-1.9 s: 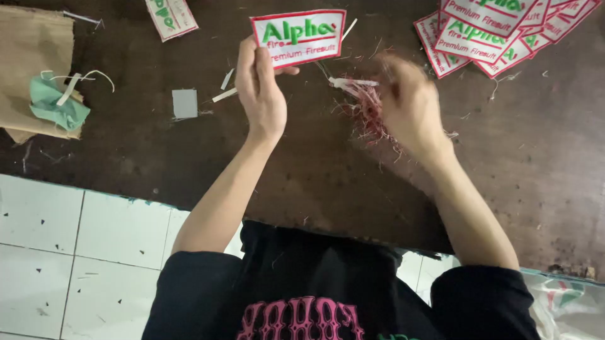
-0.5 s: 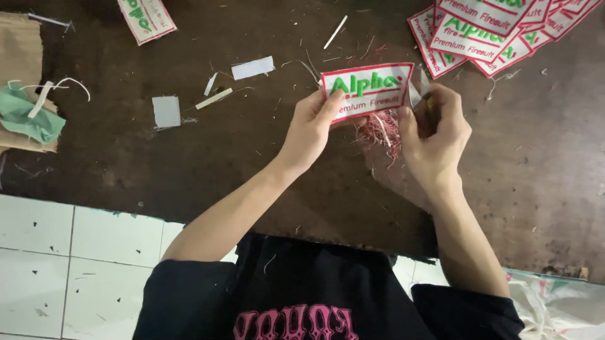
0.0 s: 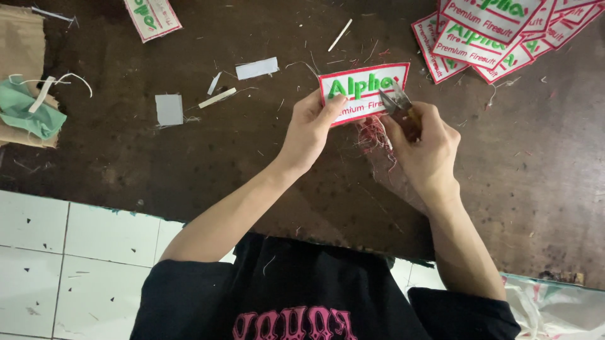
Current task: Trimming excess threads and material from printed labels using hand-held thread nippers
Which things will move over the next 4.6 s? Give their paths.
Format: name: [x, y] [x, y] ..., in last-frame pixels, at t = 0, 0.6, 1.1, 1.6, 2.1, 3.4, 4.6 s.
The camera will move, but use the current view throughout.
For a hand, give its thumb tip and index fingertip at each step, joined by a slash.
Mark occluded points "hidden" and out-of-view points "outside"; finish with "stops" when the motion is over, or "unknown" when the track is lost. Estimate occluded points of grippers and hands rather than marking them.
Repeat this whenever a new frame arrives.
red-bordered Alpha label: [364, 93] [366, 97] [358, 89] [369, 95] [372, 99] [378, 87] [379, 101]
metal thread nippers: [403, 110] [403, 114] [383, 118] [381, 120] [412, 116] [374, 129] [375, 127]
left hand: [349, 95]/[360, 89] [352, 100]/[365, 94] [343, 93]/[354, 87] [355, 98]/[361, 94] [345, 101]/[360, 96] [338, 99]/[352, 82] [355, 104]/[374, 84]
right hand: [384, 118]/[408, 109] [385, 117]/[401, 111] [370, 129]/[388, 120] [368, 128]/[387, 123] [412, 118]/[389, 120] [358, 137]/[377, 122] [356, 131]/[377, 123]

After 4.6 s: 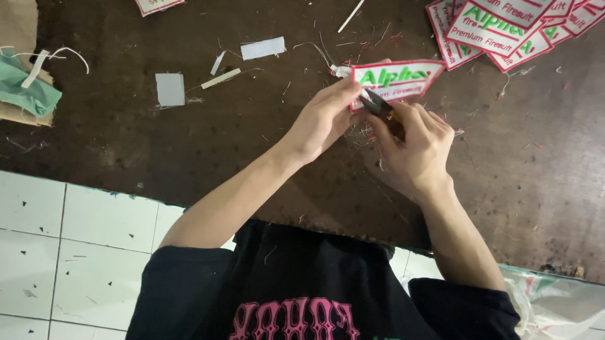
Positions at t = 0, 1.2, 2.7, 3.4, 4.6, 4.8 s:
red-bordered Alpha label: [394, 83] [410, 92] [406, 86] [406, 95] [388, 98] [381, 105]
metal thread nippers: [386, 112] [398, 104] [391, 107] [461, 93] [413, 98] [412, 97]
left hand: [369, 85]/[388, 66] [373, 101]/[390, 93] [360, 91]/[368, 83] [363, 95]/[374, 88] [366, 92]/[375, 77] [372, 100]/[381, 84]
right hand: [366, 116]/[389, 108] [387, 109]/[402, 109] [379, 116]/[400, 105] [423, 92]/[454, 69] [397, 100]/[421, 93] [398, 99]/[421, 88]

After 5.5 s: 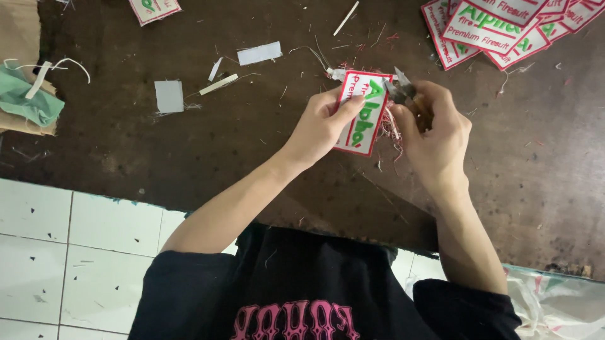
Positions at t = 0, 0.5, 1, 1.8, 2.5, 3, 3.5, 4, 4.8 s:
red-bordered Alpha label: [362, 112] [357, 121] [358, 115] [358, 116] [357, 102] [369, 114] [372, 118] [372, 119] [369, 102]
metal thread nippers: [409, 98] [413, 98] [412, 103] [402, 110] [396, 109] [397, 104] [395, 107] [397, 105] [403, 108]
left hand: [368, 98]/[369, 116] [367, 102]/[376, 113] [363, 99]/[370, 94] [364, 99]/[372, 94] [361, 92]/[367, 100] [358, 96]/[371, 115] [366, 98]/[375, 120] [372, 95]/[374, 120] [360, 84]/[368, 97]
right hand: [395, 104]/[417, 86] [396, 105]/[422, 95] [399, 106]/[421, 99] [387, 113]/[409, 101] [380, 111]/[408, 99] [383, 113]/[406, 95] [389, 110]/[403, 99] [398, 110]/[402, 100] [385, 116]/[414, 97]

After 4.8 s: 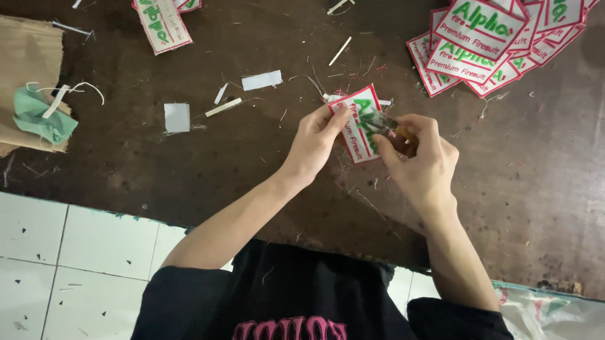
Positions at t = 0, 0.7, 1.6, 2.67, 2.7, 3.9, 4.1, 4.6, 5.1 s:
red-bordered Alpha label: [362, 124] [365, 119] [379, 123] [373, 116] [372, 115] [379, 116] [375, 116] [376, 116] [372, 108]
metal thread nippers: [393, 129] [405, 127] [394, 125] [387, 128] [387, 126] [383, 137] [384, 133] [381, 146] [379, 136]
left hand: [353, 107]/[361, 119] [349, 108]/[359, 116] [359, 117]/[375, 120] [353, 107]/[369, 111] [352, 105]/[369, 109] [348, 113]/[369, 113] [347, 111]/[367, 110] [347, 110]/[366, 114] [344, 108]/[362, 105]
right hand: [376, 136]/[403, 120] [384, 133]/[415, 123] [377, 131]/[402, 119] [374, 133]/[393, 124] [375, 133]/[395, 125] [367, 140]/[391, 129] [368, 142]/[396, 125] [361, 152]/[391, 138] [364, 141]/[386, 128]

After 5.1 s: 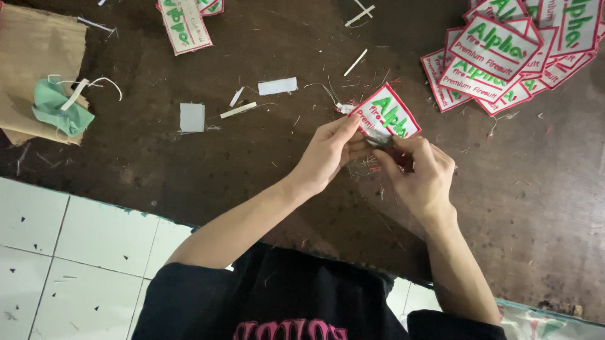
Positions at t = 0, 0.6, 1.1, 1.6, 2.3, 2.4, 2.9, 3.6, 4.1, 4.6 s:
red-bordered Alpha label: [386, 121] [385, 122] [395, 135] [394, 127] [378, 126] [380, 132] stops
metal thread nippers: [390, 148] [434, 139] [452, 137] [455, 134] [406, 139] stops
left hand: [359, 119]/[376, 117] [374, 128]/[376, 118] [369, 123]/[376, 126] [367, 129]/[369, 119] [367, 135]/[375, 142] [370, 136]/[376, 143] [369, 126]/[378, 123] [372, 130]/[378, 122] stops
right hand: [376, 152]/[398, 141] [410, 132]/[415, 134] [429, 132]/[427, 132] [427, 134]/[421, 134] [391, 142]/[415, 130] [389, 143]/[413, 130] [393, 148]/[411, 136] stops

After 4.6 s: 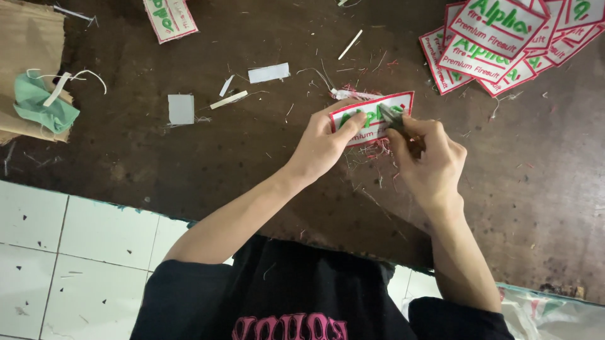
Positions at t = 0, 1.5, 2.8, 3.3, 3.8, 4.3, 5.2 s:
red-bordered Alpha label: [372, 119] [371, 125] [386, 131] [369, 121] [363, 115] [353, 106] [354, 104]
metal thread nippers: [401, 126] [414, 136] [437, 122] [422, 130] [413, 135] [416, 126] [404, 130]
left hand: [367, 120]/[377, 110] [376, 134]/[396, 122] [384, 170]/[404, 119] [386, 134]/[390, 130] [370, 132]/[372, 134] [370, 125]/[370, 109] [375, 124]/[376, 113]
right hand: [392, 130]/[408, 123] [401, 131]/[404, 127] [408, 122]/[403, 131] [394, 130]/[399, 132] [397, 135]/[394, 130] [402, 133]/[430, 114] [395, 134]/[412, 123]

